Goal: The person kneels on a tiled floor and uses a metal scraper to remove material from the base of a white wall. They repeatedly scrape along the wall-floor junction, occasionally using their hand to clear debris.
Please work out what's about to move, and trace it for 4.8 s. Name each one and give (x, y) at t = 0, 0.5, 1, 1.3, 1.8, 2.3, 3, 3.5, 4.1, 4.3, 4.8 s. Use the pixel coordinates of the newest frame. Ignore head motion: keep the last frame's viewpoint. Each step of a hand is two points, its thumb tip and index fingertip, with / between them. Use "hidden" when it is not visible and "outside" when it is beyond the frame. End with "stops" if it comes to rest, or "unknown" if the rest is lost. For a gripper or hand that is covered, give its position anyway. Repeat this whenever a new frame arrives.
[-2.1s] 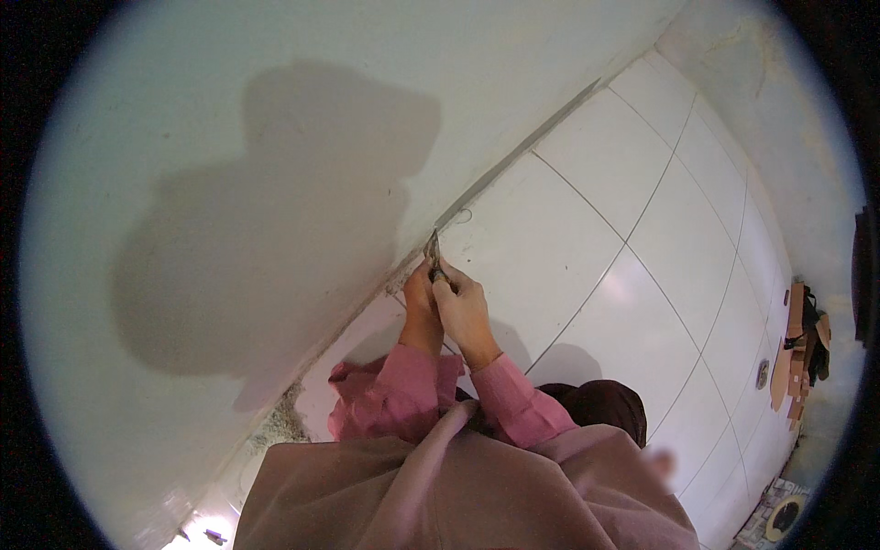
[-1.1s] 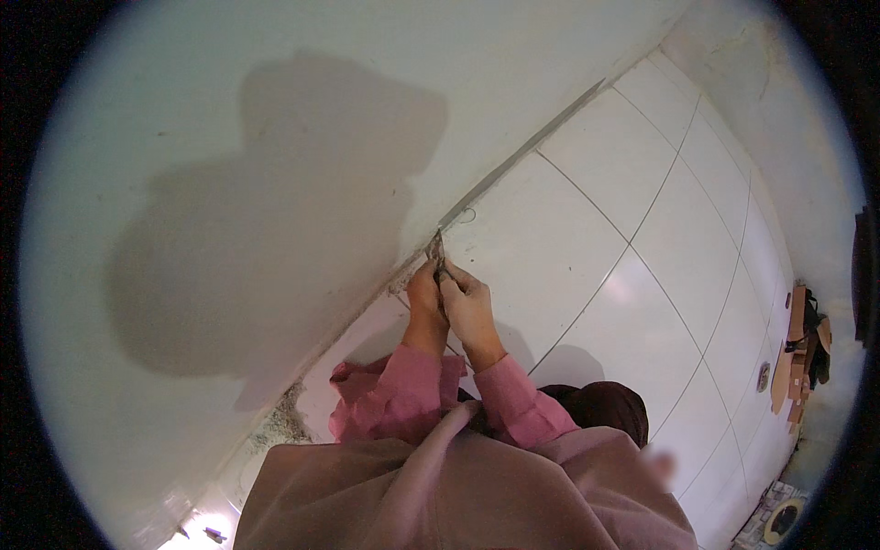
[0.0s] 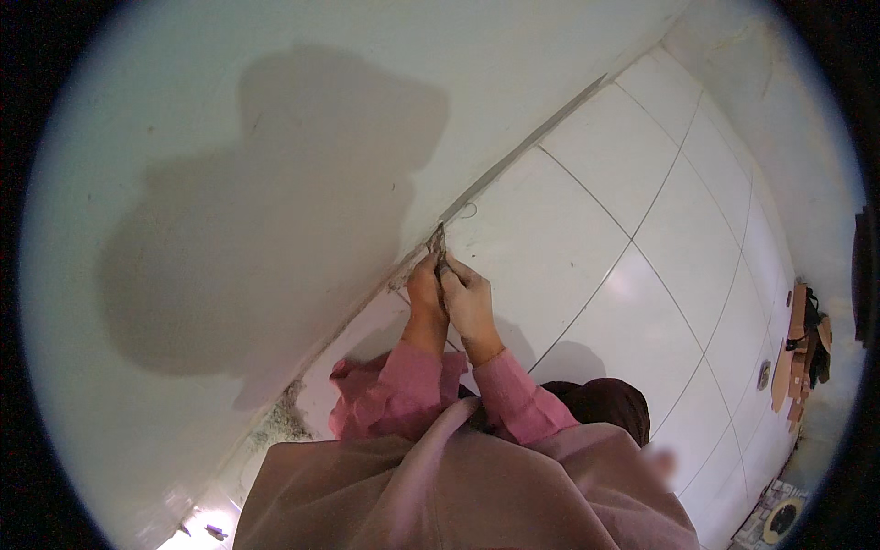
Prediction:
right hand: (446, 274)/(442, 261) (446, 274)/(442, 260) (445, 272)/(438, 257) (446, 271)/(435, 259) (445, 270)/(432, 260) (447, 270)/(433, 262) (455, 266)/(441, 260) (450, 264)/(437, 256) (453, 266)/(442, 253) (457, 264)/(445, 251) (466, 260)/(449, 253)

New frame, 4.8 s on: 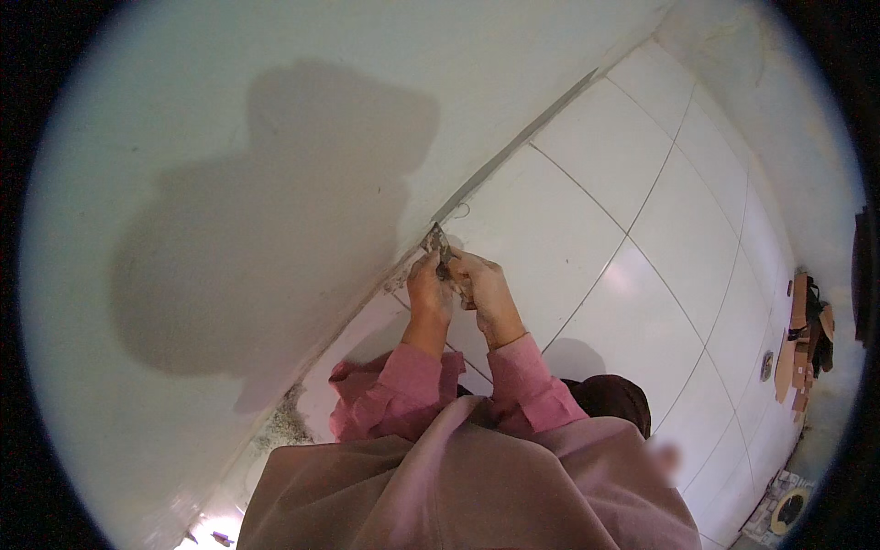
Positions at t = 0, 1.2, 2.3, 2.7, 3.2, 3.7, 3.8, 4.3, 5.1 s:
metal scraper with wooden handle: (444, 254) (441, 252) (441, 253) (440, 254) (448, 252) (461, 237) (461, 236) stops
right hand: (461, 259)/(444, 252) (445, 266)/(441, 258) (447, 268)/(445, 259) (450, 265)/(440, 257) (470, 256)/(451, 250) (479, 238)/(462, 231) (479, 236)/(463, 230) (481, 229)/(464, 226) (470, 226)/(466, 233)

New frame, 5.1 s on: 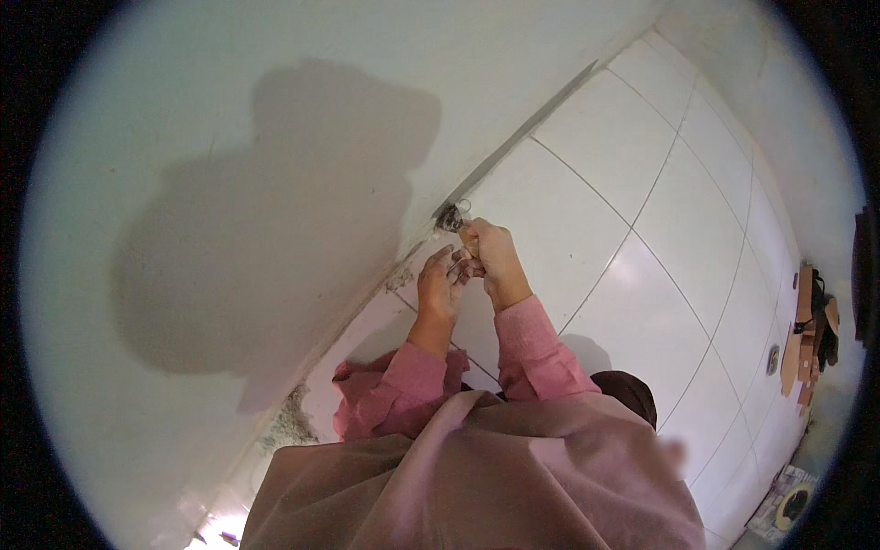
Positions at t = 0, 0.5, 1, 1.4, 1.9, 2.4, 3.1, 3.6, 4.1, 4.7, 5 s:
metal scraper with wooden handle: (461, 227) (459, 228) (481, 240) (428, 263) (429, 261) (427, 262) (429, 260) (435, 254) (429, 260) (439, 254) (506, 239)
left hand: (443, 253)/(449, 246) (444, 251)/(450, 246) (435, 251)/(441, 247) (420, 246)/(434, 251) (420, 247)/(434, 253) (417, 244)/(432, 246) (418, 242)/(432, 243) (421, 242)/(437, 243) (419, 243)/(438, 244) (424, 239)/(441, 239) (417, 246)/(438, 246)
right hand: (470, 223)/(466, 231) (473, 222)/(463, 229) (488, 243)/(479, 239) (433, 289)/(442, 258) (433, 280)/(440, 256) (437, 280)/(442, 253) (436, 276)/(436, 260) (439, 275)/(440, 253) (437, 279)/(444, 250) (443, 271)/(448, 254) (510, 255)/(507, 235)

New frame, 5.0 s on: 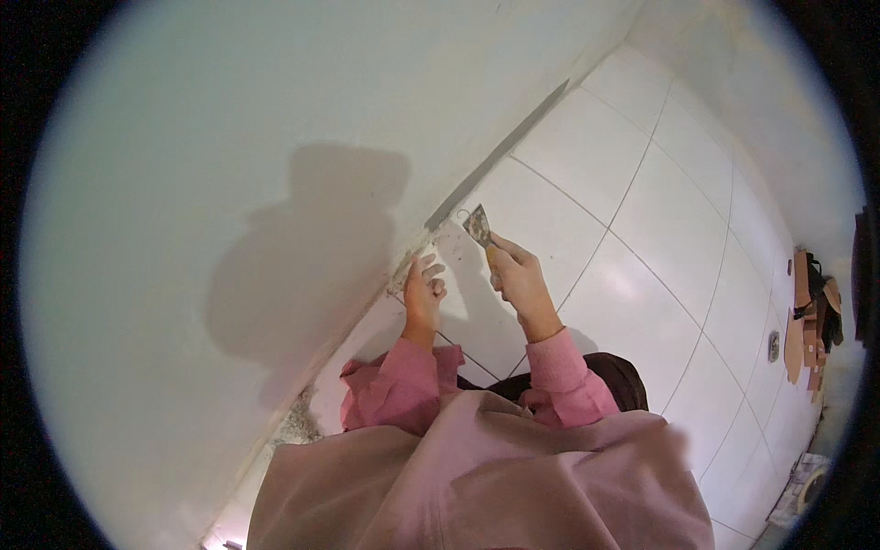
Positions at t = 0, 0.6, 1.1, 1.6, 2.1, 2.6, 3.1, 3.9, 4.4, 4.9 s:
metal scraper with wooden handle: (487, 242) (574, 263) (462, 246) (413, 263) (412, 259) (415, 259) (415, 258) (424, 253) (422, 253) (415, 256)
left hand: (413, 256)/(432, 257) (426, 294)/(431, 292) (370, 250)/(359, 223) (361, 162)/(397, 106) (364, 159)/(399, 107) (367, 160)/(403, 106) (388, 180)/(418, 126) unknown
right hand: (489, 254)/(489, 240) (574, 274)/(568, 266) (462, 251)/(457, 253) (413, 276)/(414, 258) (407, 271)/(410, 251) (408, 272)/(410, 253) (409, 268)/(403, 255) (413, 268)/(410, 251) (415, 266)/(410, 251) (410, 272)/(409, 257)

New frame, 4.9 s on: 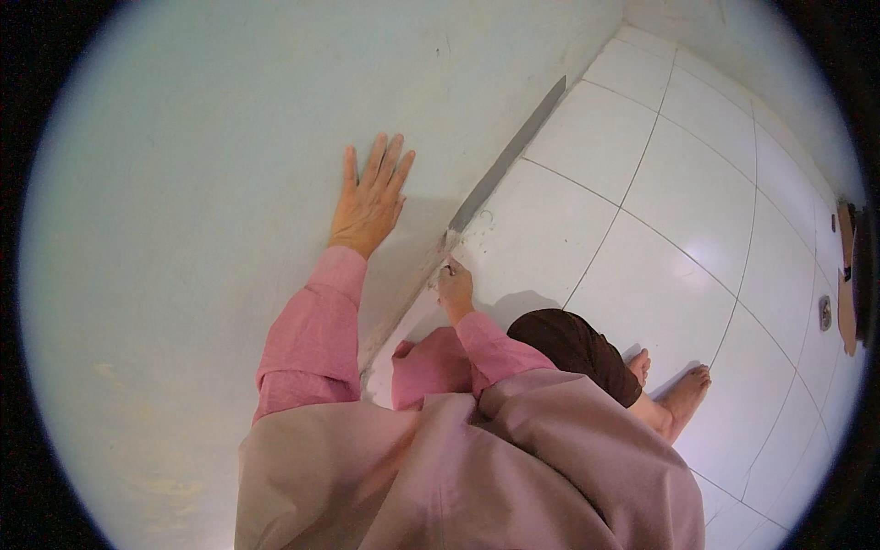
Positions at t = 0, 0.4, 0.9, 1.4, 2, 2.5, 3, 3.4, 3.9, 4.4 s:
metal scraper with wooden handle: (448, 256) (450, 254) (449, 255) (448, 257) (446, 257) (449, 256) (452, 255) (448, 254) (471, 235) (486, 243)
right hand: (445, 269)/(444, 257) (445, 268)/(446, 255) (445, 267)/(447, 251) (445, 268)/(446, 254) (444, 265)/(441, 254) (445, 266)/(446, 251) (445, 266)/(447, 252) (447, 262)/(442, 254) (471, 243)/(474, 229) (487, 241)/(485, 244)

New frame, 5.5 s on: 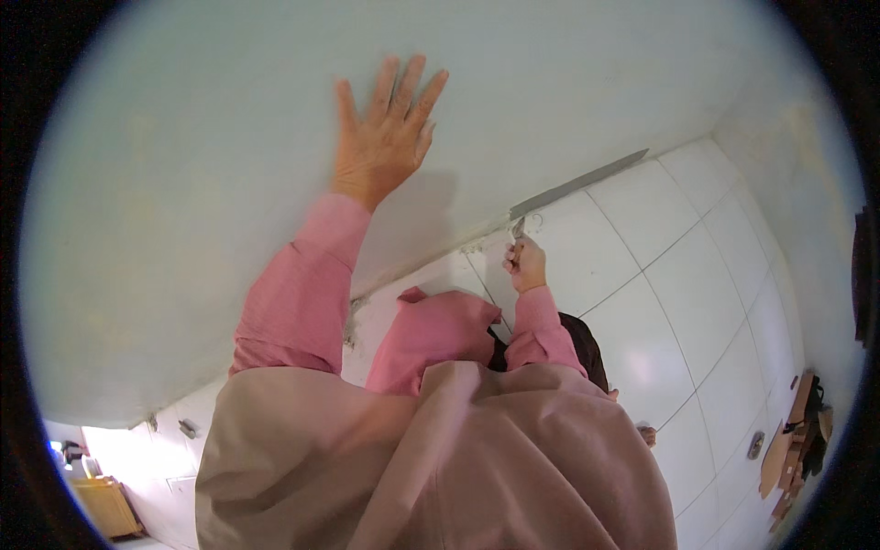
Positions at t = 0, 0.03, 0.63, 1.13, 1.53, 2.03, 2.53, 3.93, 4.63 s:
metal scraper with wooden handle: (517, 238) (515, 237) (509, 225) (467, 187) (450, 184) (445, 156) (438, 125) (421, 174) (409, 207)
left hand: (427, 125)/(444, 78) (432, 129)/(451, 83) (439, 134)/(458, 91) (423, 129)/(438, 75) (344, 65)/(330, 6) (343, 64)/(329, 5) (348, 66)/(335, 6) (268, 87)/(234, 40) unknown
right hand: (518, 238)/(516, 237) (517, 237)/(516, 237) (507, 229)/(502, 227) (462, 223)/(474, 190) (439, 215)/(449, 179) (440, 182)/(449, 139) (430, 159)/(436, 110) (421, 213)/(419, 170) (413, 229)/(406, 196)

